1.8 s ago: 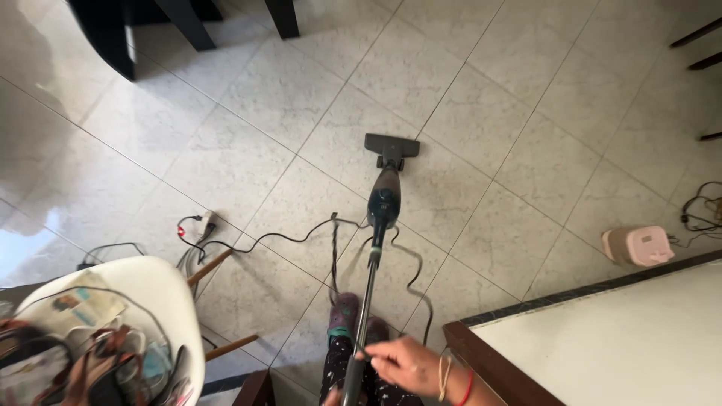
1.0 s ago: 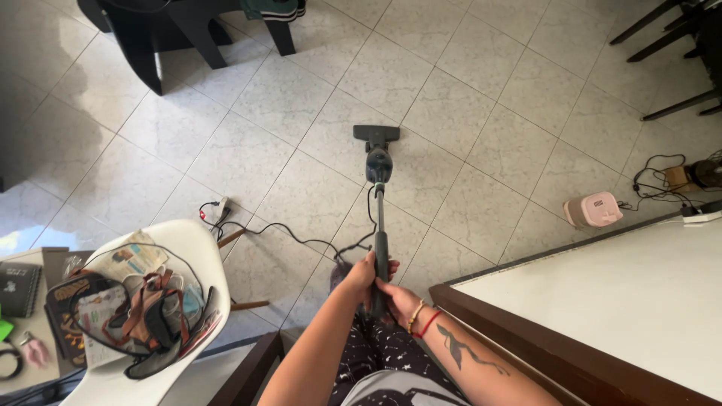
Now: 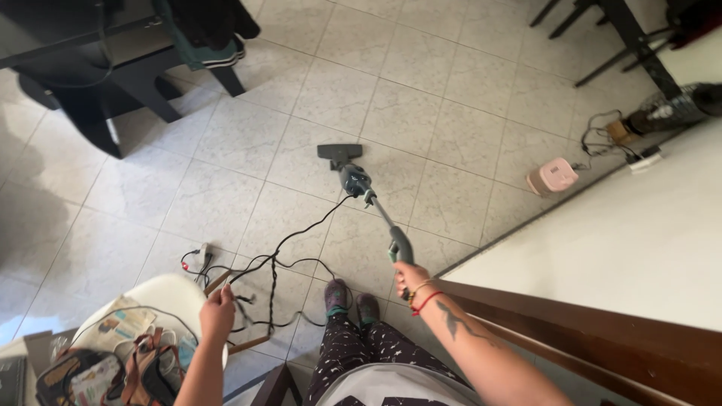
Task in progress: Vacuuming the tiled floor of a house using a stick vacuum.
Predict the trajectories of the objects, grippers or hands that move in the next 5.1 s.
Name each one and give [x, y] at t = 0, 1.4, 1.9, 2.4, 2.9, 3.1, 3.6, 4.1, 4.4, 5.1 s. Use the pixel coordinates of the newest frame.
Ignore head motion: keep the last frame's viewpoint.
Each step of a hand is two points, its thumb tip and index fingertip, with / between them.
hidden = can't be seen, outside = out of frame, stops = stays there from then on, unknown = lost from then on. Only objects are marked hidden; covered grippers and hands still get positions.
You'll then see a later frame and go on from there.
dark stick vacuum cleaner: [365, 195] [457, 171] [478, 112] [481, 67] [484, 19] [494, 0] outside outside outside outside
black vacuum power cord: [274, 256] [332, 199] [338, 180] [346, 158] [351, 108] [361, 91] [388, 57] [400, 18] outside outside
left hand: [227, 285]/[233, 297] [299, 187]/[291, 190] [283, 167]/[274, 173] [289, 134]/[280, 137] [303, 80]/[294, 86] [313, 51]/[305, 57] [349, 1]/[340, 7] outside outside outside
right hand: [394, 265]/[399, 271] [451, 252]/[455, 264] [477, 193]/[482, 198] [476, 137]/[478, 141] [463, 72]/[463, 74] [473, 49]/[474, 49] [500, 1]/[501, 2] outside outside outside

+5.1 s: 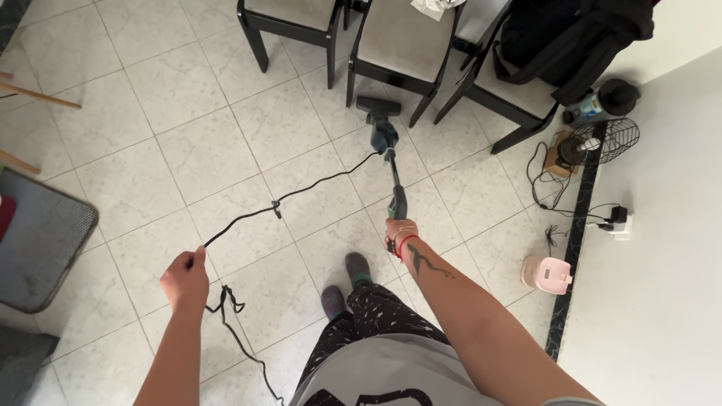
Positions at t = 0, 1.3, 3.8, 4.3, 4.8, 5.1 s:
dark stick vacuum cleaner: [389, 152] [382, 171] [394, 127] [381, 166] [367, 225] [365, 240]
black vacuum power cord: [271, 209] [261, 238] hidden hidden [261, 295] [252, 308]
left hand: [201, 249]/[200, 262] [201, 273]/[198, 282] unknown
right hand: [388, 220]/[389, 227] [381, 243]/[381, 251] [380, 197]/[379, 203] [371, 254]/[372, 259] [367, 308]/[366, 317] [391, 333]/[399, 332]

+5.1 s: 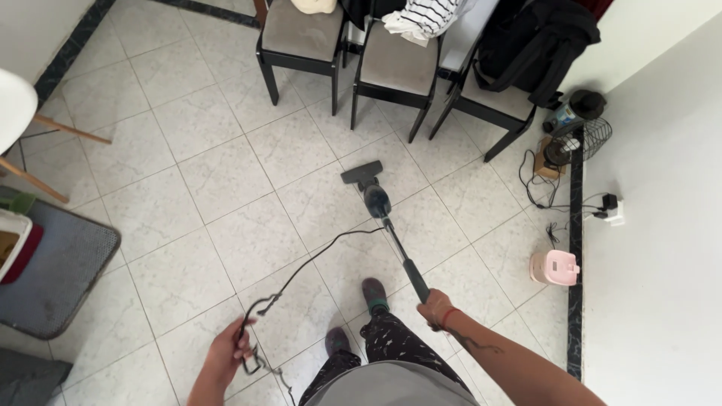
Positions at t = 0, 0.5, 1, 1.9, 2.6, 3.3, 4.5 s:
dark stick vacuum cleaner: [385, 220] [379, 189] [362, 159] [351, 149] [335, 169] [326, 176] [281, 130]
black vacuum power cord: [287, 284] [299, 264] [307, 238] [303, 237] [292, 265] [271, 269] [195, 219]
left hand: [241, 322]/[256, 322] [265, 293]/[275, 300] [280, 277]/[285, 288] [280, 285]/[286, 297] [268, 310]/[277, 318] [263, 322]/[272, 329] [154, 273]/[163, 283]
right hand: [418, 304]/[425, 304] [436, 257]/[438, 253] [414, 221]/[419, 219] [403, 209]/[409, 213] [405, 224]/[410, 223] [381, 240]/[383, 241] [289, 199]/[290, 200]

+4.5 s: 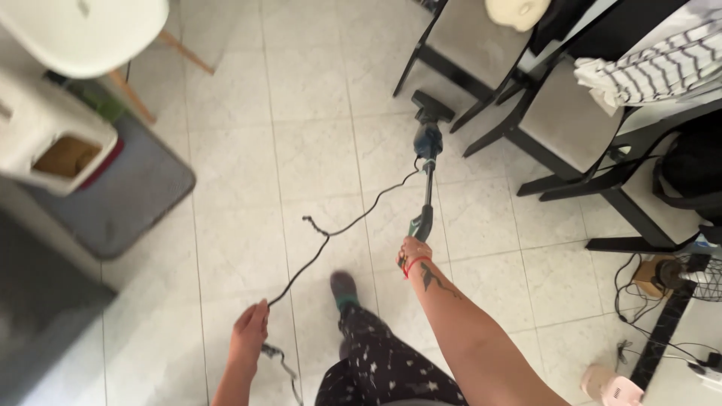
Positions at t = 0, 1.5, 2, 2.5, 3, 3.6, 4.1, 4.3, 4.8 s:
dark stick vacuum cleaner: [429, 161] [430, 129] [433, 122] [401, 176] [430, 128] [434, 128] [421, 145] [422, 147] [425, 149]
black vacuum power cord: [319, 248] [337, 160] [345, 153] [332, 166] [342, 156] [356, 189] [365, 209] [367, 212] [371, 215]
left hand: [265, 300]/[270, 313] [314, 158]/[311, 171] [318, 161]/[315, 174] [314, 164]/[311, 177] [307, 168]/[306, 180] [290, 242]/[297, 250] [360, 237]/[363, 248] [358, 268]/[356, 280] [368, 222]/[376, 234]
right hand: [404, 240]/[407, 243] [396, 181]/[392, 186] [396, 180]/[392, 186] [344, 270]/[349, 272] [394, 196]/[391, 198] [399, 202]/[397, 205] [371, 213]/[366, 223] [369, 222]/[364, 223] [372, 230]/[368, 234]

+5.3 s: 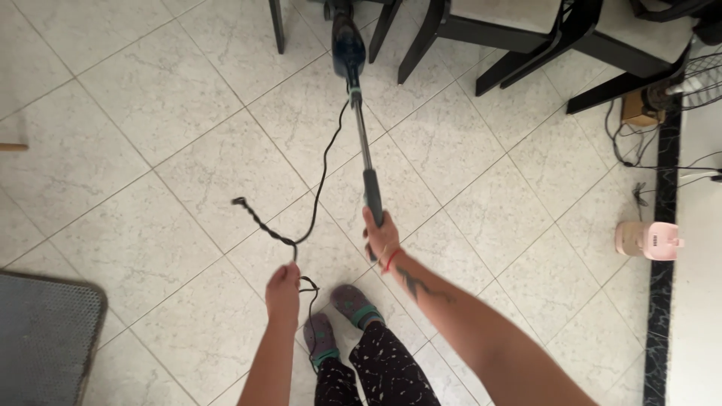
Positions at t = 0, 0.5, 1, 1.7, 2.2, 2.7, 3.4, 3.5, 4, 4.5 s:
dark stick vacuum cleaner: [355, 99] [340, 61] [337, 63] [373, 149] [426, 226] [528, 321] [591, 327] [601, 299] [626, 194] [672, 166]
black vacuum power cord: [305, 237] [300, 252] [281, 255] [248, 263] [265, 303] [375, 333] [454, 334] [461, 306] [494, 228] [535, 204]
left hand: [294, 263]/[301, 277] [287, 328]/[296, 339] [263, 340]/[271, 348] [224, 336]/[232, 347] [207, 384]/[213, 402] [303, 402]/outside [389, 382]/[387, 401] [399, 354]/[397, 373] [445, 259]/[441, 274] [488, 228]/[482, 244]
right hand: [364, 209]/[368, 219] [335, 139]/[342, 155] [332, 133]/[341, 150] [386, 279]/[393, 295] [451, 354]/[454, 369] outside outside [598, 404]/outside [606, 266]/[588, 280] [647, 234]/[628, 246]

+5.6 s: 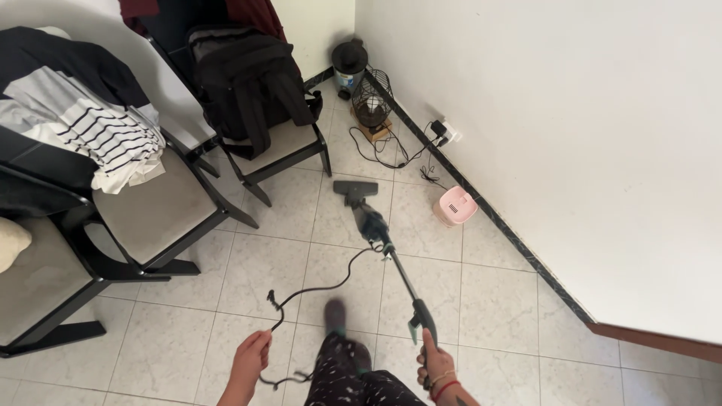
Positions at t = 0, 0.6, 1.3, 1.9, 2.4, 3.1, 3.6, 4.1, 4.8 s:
dark stick vacuum cleaner: [385, 245] [377, 174] [364, 116] [379, 116] [353, 93] [365, 107] [373, 128] [369, 135] [404, 206]
black vacuum power cord: [296, 294] [314, 220] [325, 195] [339, 187] [336, 184] [332, 197] [327, 205] [337, 211] [338, 296]
left hand: [268, 332]/[268, 344] [297, 246]/[295, 255] [315, 233]/[318, 242] [328, 228]/[333, 236] [332, 223]/[337, 231] [327, 243]/[331, 251] [318, 252]/[325, 261] [336, 255]/[343, 264] [333, 342]/[340, 353]
right hand: [426, 329]/[424, 352] [430, 251]/[443, 266] [398, 164]/[412, 182] [421, 163]/[434, 181] [383, 132]/[399, 147] [398, 157]/[412, 175] [426, 179]/[441, 187] [421, 188]/[438, 190] [466, 262]/[481, 265]

